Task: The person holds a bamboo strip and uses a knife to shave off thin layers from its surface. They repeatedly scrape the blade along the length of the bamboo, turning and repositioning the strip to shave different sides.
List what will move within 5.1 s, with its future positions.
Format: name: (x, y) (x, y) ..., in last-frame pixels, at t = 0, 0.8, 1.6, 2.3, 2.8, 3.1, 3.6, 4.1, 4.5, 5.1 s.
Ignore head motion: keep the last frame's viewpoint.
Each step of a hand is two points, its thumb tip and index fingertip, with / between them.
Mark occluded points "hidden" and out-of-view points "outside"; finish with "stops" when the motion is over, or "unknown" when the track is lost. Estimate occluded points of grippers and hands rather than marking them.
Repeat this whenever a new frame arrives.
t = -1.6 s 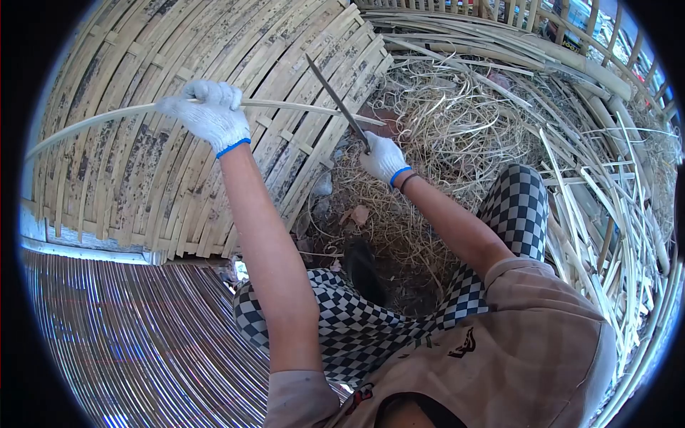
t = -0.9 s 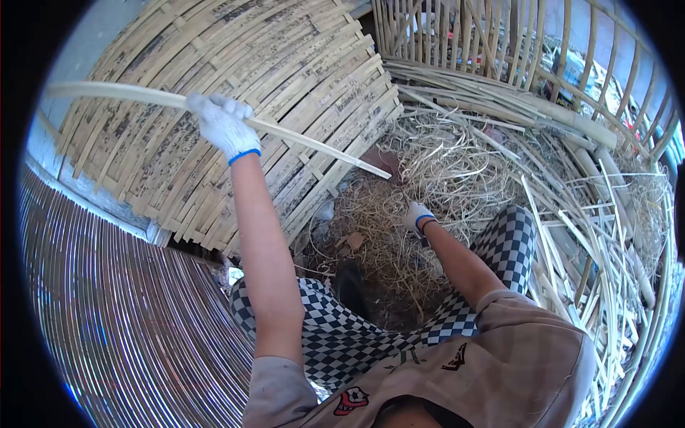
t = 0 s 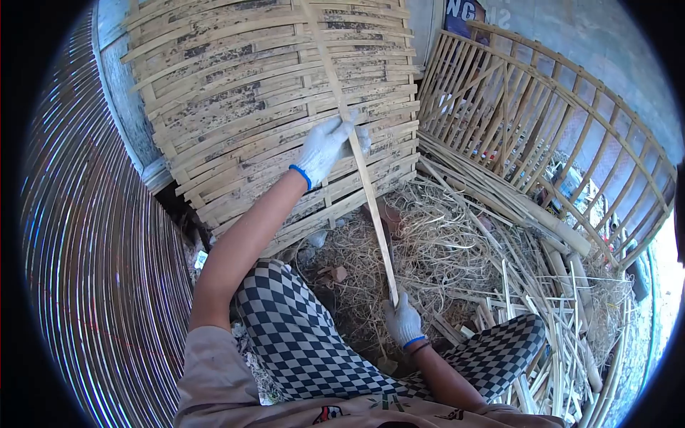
long flat bamboo strip: (347, 120) (330, 144) (335, 174) (321, 173) (318, 178) (337, 177) (378, 182) (364, 178) (368, 166) (372, 154)
left hand: (351, 118)/(361, 122) (332, 139)/(337, 122) (322, 133)/(328, 119) (313, 127)/(314, 120) (317, 128)/(319, 129) (331, 128)/(337, 132) (393, 268)/(397, 259) (383, 279)/(379, 278) (362, 221)/(366, 196) (382, 172)/(379, 165)
right hand: (385, 303)/(397, 297) (371, 286)/(375, 287) (368, 286)/(373, 287) (356, 296)/(360, 291) (345, 307)/(358, 280) (354, 295)/(354, 297) (361, 287)/(358, 289) (363, 289)/(358, 289) (369, 285)/(364, 290) (369, 286)/(371, 285)

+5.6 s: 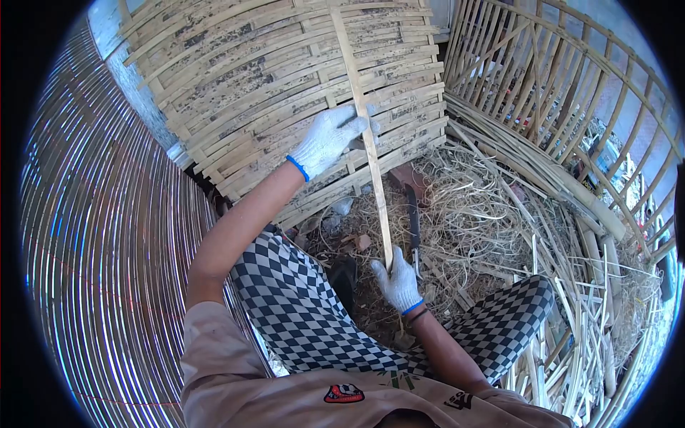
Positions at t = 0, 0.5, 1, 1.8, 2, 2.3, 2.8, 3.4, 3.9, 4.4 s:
long flat bamboo strip: (363, 116) (344, 108) (330, 95) (303, 115) (302, 116) (301, 117) (307, 115) (317, 151) (302, 127) (310, 126)
left hand: (366, 120)/(374, 115) (346, 118)/(356, 114) (337, 105)/(340, 99) (323, 30)/(308, 5) (312, 45)/(301, 28) (308, 53)/(301, 40) (311, 51)/(304, 41) (341, 119)/(332, 109) (344, 139)/(327, 133) (364, 154)/(342, 153)
right hand: (373, 264)/(389, 255) (373, 267)/(386, 271) (374, 269)/(383, 272) (369, 294)/(375, 292) (370, 292)/(377, 290) (369, 282)/(376, 281) (374, 272)/(381, 271) (378, 304)/(386, 300) (374, 293)/(384, 293) (387, 296)/(396, 294)

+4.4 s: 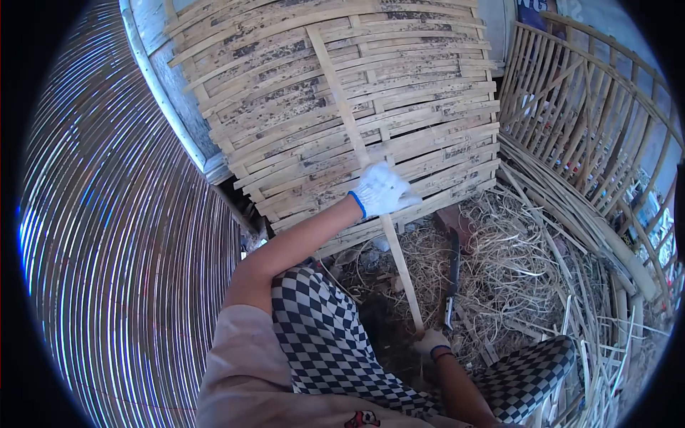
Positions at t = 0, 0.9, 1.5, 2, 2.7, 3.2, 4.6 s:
long flat bamboo strip: (363, 160) (511, 185) hidden hidden hidden hidden hidden
bamboo strip with a node: hidden hidden hidden hidden hidden (573, 176) (404, 168)
left hand: (417, 202)/(394, 196) (470, 285)/(503, 268) (455, 273)/(479, 254) (437, 251)/(456, 231) (439, 251)/(452, 230) (465, 232)/(476, 201) (265, 57)/(281, 63)
right hand: (414, 342)/(423, 340) (443, 347)/(446, 351) (636, 301)/(642, 300) (542, 384)/(542, 385) (568, 401)/(572, 397) (629, 268)/(634, 257) (430, 326)/(451, 311)

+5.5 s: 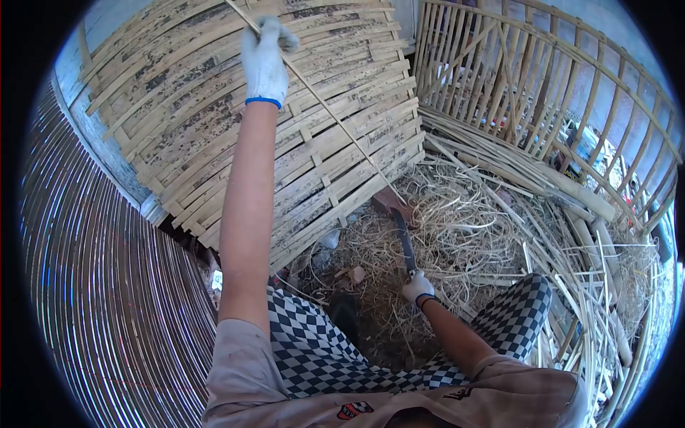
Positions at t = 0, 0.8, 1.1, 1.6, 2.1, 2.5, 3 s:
long dark-bladed knife: (407, 246) (407, 240) (410, 244) (421, 208) (435, 214) (422, 225) (413, 184)
bamboo strip with a node: (316, 94) (293, 184) (311, 248) (406, 244) (459, 170) (307, 89) (271, 120)
left hand: (270, 18)/(273, 20) (162, 7)/(186, 5) (180, 17)/(201, 20) (334, 179)/(357, 126) (450, 145)/(436, 162) (131, 7)/(133, 48) outside/(199, 0)
right hand: (406, 284)/(418, 277) (411, 269)/(415, 270) (408, 262)/(412, 266) (418, 238)/(419, 241) (431, 235)/(430, 239) (416, 245)/(419, 251) (403, 240)/(407, 237)

